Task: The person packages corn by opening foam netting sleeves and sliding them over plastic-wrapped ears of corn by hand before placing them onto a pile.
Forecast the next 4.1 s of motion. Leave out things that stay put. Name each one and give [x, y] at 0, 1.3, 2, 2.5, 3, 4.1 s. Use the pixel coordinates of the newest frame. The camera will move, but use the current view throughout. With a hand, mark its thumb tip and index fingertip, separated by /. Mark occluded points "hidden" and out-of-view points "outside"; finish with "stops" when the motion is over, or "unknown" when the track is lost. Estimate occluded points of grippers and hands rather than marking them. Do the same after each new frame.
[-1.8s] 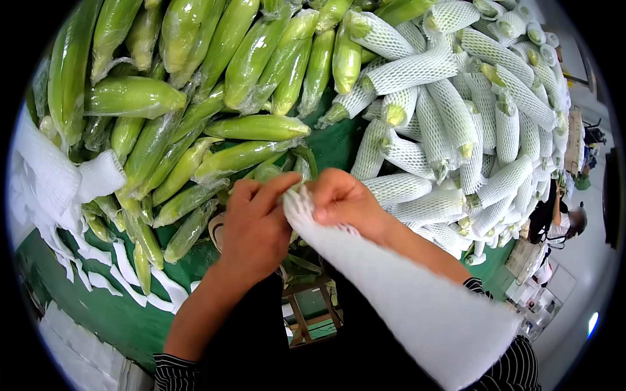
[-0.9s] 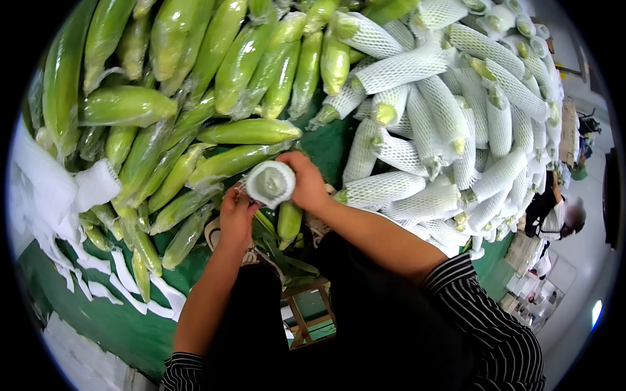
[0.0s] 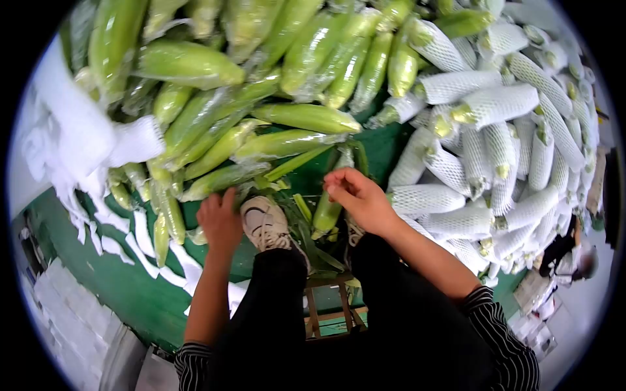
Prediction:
white foam net sleeve: hidden hidden hidden [269, 264] [303, 213] [426, 219]
plastic-wrapped ear of corn: [331, 200] [331, 200] [331, 200] hidden hidden [355, 174]
white foam net sleeve: hidden hidden hidden [298, 216] [387, 153] [387, 153]
white foam net sleeve: hidden hidden [191, 151] [207, 135] stops
white foam net sleeve: hidden hidden hidden [333, 277] hidden [321, 237]
white foam net sleeve: hidden hidden hidden [181, 209] [216, 203] [216, 203]
left hand: [238, 211]/[231, 193] [96, 146]/[68, 142] [107, 223]/[102, 214] [294, 232]/[294, 221] [316, 232]/[312, 196] [365, 193]/[350, 161]
right hand: [331, 190]/[329, 183] [319, 213]/[317, 206] [322, 210]/[319, 205] [303, 243]/[292, 184] [319, 209]/[316, 179] [409, 171]/[425, 140]

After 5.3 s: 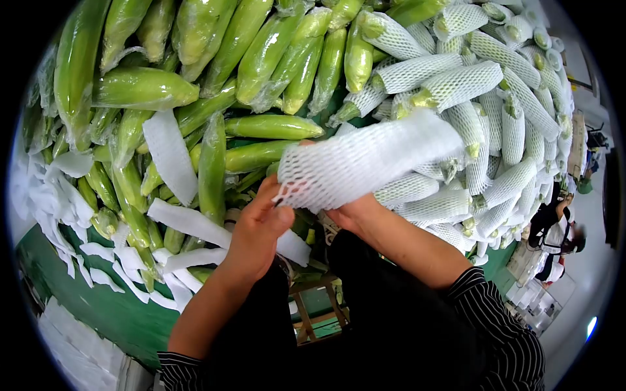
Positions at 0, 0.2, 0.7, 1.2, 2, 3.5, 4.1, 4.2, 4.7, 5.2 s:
white foam net sleeve: [367, 161] [299, 195] [406, 163] [479, 48] stops
plastic-wrapped ear of corn: [291, 186] [281, 180] [406, 163] [471, 49] stops
white foam net sleeve: [342, 150] [342, 150] [333, 163] [326, 173] [341, 260] [272, 237] [512, 42] outside stops
plastic-wrapped ear of corn: [211, 168] [211, 168] [211, 168] [213, 166] [263, 191] [265, 216] [500, 34] outside stops
white foam net sleeve: [170, 156] [170, 156] [170, 156] [170, 156] [170, 156] [170, 156] [169, 146] [177, 161] [282, 263] [254, 259]
left hand: [294, 207]/[300, 188] [253, 188]/[263, 177] [302, 188]/[296, 151] [239, 141]/[228, 121] [296, 185]/[289, 165] [248, 205]/[252, 202] [170, 149]/[138, 144] [188, 156]/[159, 140] [263, 193]/[256, 180] [279, 196]/[266, 201]
right hand: [320, 152]/[303, 149] [306, 159]/[298, 155] [379, 134]/[335, 126] [331, 159]/[345, 122] [309, 189]/[323, 160] [281, 184]/[276, 185] [439, 73]/[421, 65] [359, 109]/[355, 103] [291, 178]/[273, 179] [276, 211]/[287, 203]

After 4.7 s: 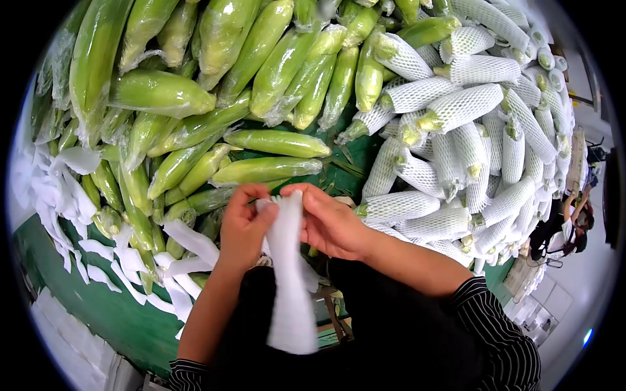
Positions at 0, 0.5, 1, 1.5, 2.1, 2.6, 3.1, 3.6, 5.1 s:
white foam net sleeve: [290, 274] [263, 270] [378, 249] [375, 164] [257, 226] [408, 170] [462, 65] stops
plastic-wrapped ear of corn: [264, 170] [264, 170] [261, 177] [313, 188] [263, 204] [392, 175] [464, 58] stops
white foam net sleeve: [302, 264] [302, 264] [302, 264] [302, 264] [302, 264] [302, 264] [298, 262] [338, 255] [522, 96]
plastic-wrapped ear of corn: [278, 143] [278, 143] [278, 143] [278, 143] [278, 143] [278, 143] [276, 162] [293, 205] [513, 97]
white foam net sleeve: [192, 241] [192, 241] [192, 241] [192, 241] [192, 241] [192, 241] [192, 241] [192, 241] [210, 255]
left hand: [274, 206]/[268, 192] [288, 210]/[275, 214] [313, 188]/[316, 185] [321, 220]/[323, 191] [237, 196]/[250, 184] [290, 178]/[286, 158] [300, 177]/[311, 161] [311, 192]/[309, 171] [209, 223]/[191, 210]
right hand: [304, 194]/[285, 193] [285, 224]/[296, 217] [365, 198]/[374, 190] [339, 157]/[321, 148] [279, 181]/[269, 177] [352, 161]/[315, 167] [283, 265]/[272, 235] [317, 180]/[313, 184] [454, 128]/[430, 99]

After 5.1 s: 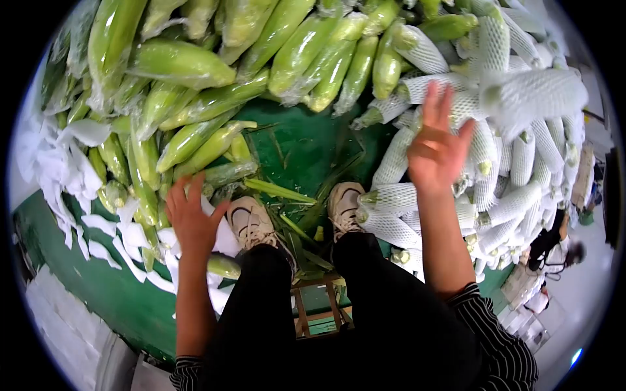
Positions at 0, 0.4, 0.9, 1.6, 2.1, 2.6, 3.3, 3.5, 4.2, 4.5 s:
white foam net sleeve: [536, 98] [524, 86] stops
plastic-wrapped ear of corn: [528, 98] [518, 88] stops
white foam net sleeve: [217, 230] [255, 225] [266, 228] [366, 135] [426, 128] [347, 142] stops
plastic-wrapped ear of corn: hidden [183, 213] [201, 210] [304, 160] [421, 128] [346, 137] stops
white foam net sleeve: hidden [200, 245] [200, 245] [200, 245] [200, 245] [217, 255] [266, 252] [273, 255] [295, 257] [381, 260]
plastic-wrapped ear of corn: [223, 176] [223, 176] [223, 176] [223, 176] [223, 176] [223, 176] [223, 176] [223, 176] [202, 182] [260, 182]
left hand: [218, 199]/[201, 183] [214, 170]/[236, 186] [209, 212]/[201, 203] [305, 167]/[315, 147] [351, 183]/[345, 141] [205, 252]/[190, 244] [223, 164]/[244, 186] [232, 169]/[256, 195] [241, 180]/[239, 163] [285, 193]/[290, 181]
right hand: [470, 121]/[449, 90] [262, 226]/[246, 198] [315, 189]/[336, 189] [350, 132]/[340, 121] [418, 125]/[374, 114] [290, 194]/[283, 183] [262, 233]/[257, 208] [267, 231]/[262, 212] [300, 180]/[313, 177] [334, 187]/[314, 164]

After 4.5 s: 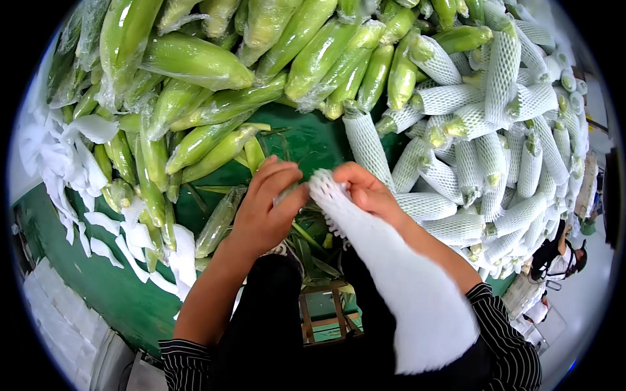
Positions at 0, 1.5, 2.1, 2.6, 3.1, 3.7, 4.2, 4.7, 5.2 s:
white foam net sleeve: [406, 274] [428, 180] stops
plastic-wrapped ear of corn: [279, 191] [415, 175] stops
white foam net sleeve: [183, 252] [184, 244] [272, 269] [293, 261] [388, 207] [253, 182] [382, 189] stops
plastic-wrapped ear of corn: [219, 222] [219, 222] [219, 222] [218, 212] [259, 173] [250, 189] [377, 189] stops
white foam net sleeve: hidden hidden [178, 274] [178, 274] [178, 274] [178, 274] [169, 269] [225, 253] [231, 265]
left hand: [301, 201]/[308, 189] [195, 241]/[185, 236] [268, 222]/[275, 194] [238, 206]/[229, 184] [283, 207]/[278, 186] [244, 173]/[241, 159] [178, 262]/[162, 263] [229, 280]/[218, 256] [253, 189]/[242, 183]
right hand: [356, 198]/[336, 175] [306, 203]/[297, 204] [277, 210]/[275, 194] [306, 180]/[313, 178] [302, 162]/[293, 153] [275, 139]/[269, 142] [306, 196]/[296, 196] [251, 240]/[242, 204] [268, 187]/[255, 181]

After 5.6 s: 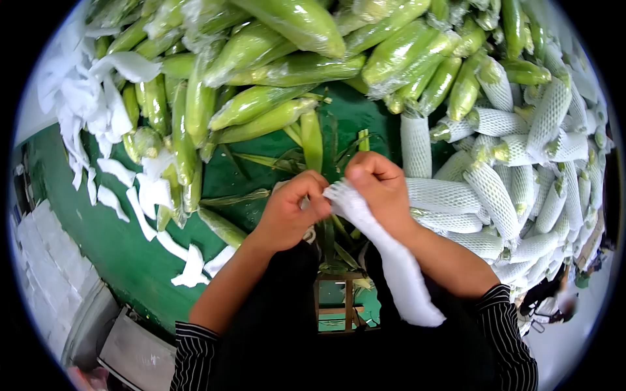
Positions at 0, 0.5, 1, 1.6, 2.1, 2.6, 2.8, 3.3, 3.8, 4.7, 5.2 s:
white foam net sleeve: [386, 249] [350, 144] [462, 233] [336, 181] [479, 165] [463, 96] stops
plastic-wrapped ear of corn: [223, 228] [229, 224] [339, 144] [338, 188] [474, 163] [458, 97] stops
white foam net sleeve: [156, 164] [156, 164] [156, 164] [156, 164] [158, 169] [315, 230] [311, 252] [321, 200] [387, 232] [435, 235] [490, 183]
plastic-wrapped ear of corn: [266, 121] [266, 121] [266, 121] [266, 121] [266, 121] [266, 121] [266, 121] [263, 129] [325, 152] [430, 230] [489, 188]
left hand: [333, 208]/[319, 207] [229, 207]/[217, 189] [337, 183]/[349, 165] [315, 148]/[313, 141] [169, 175]/[148, 162] [306, 190]/[297, 156] [336, 215]/[339, 178] [300, 126]/[307, 110] [341, 200]/[352, 189] [410, 253]/[416, 194] [192, 93]/[173, 84]
right hand: [346, 173]/[362, 187] [360, 170]/[349, 157] [377, 167]/[363, 141] [346, 140]/[337, 140] [401, 173]/[382, 179] [328, 214]/[313, 170] [332, 216]/[333, 173] [366, 194]/[366, 176] [400, 161]/[378, 118] [404, 161]/[379, 154] [366, 189]/[353, 190]

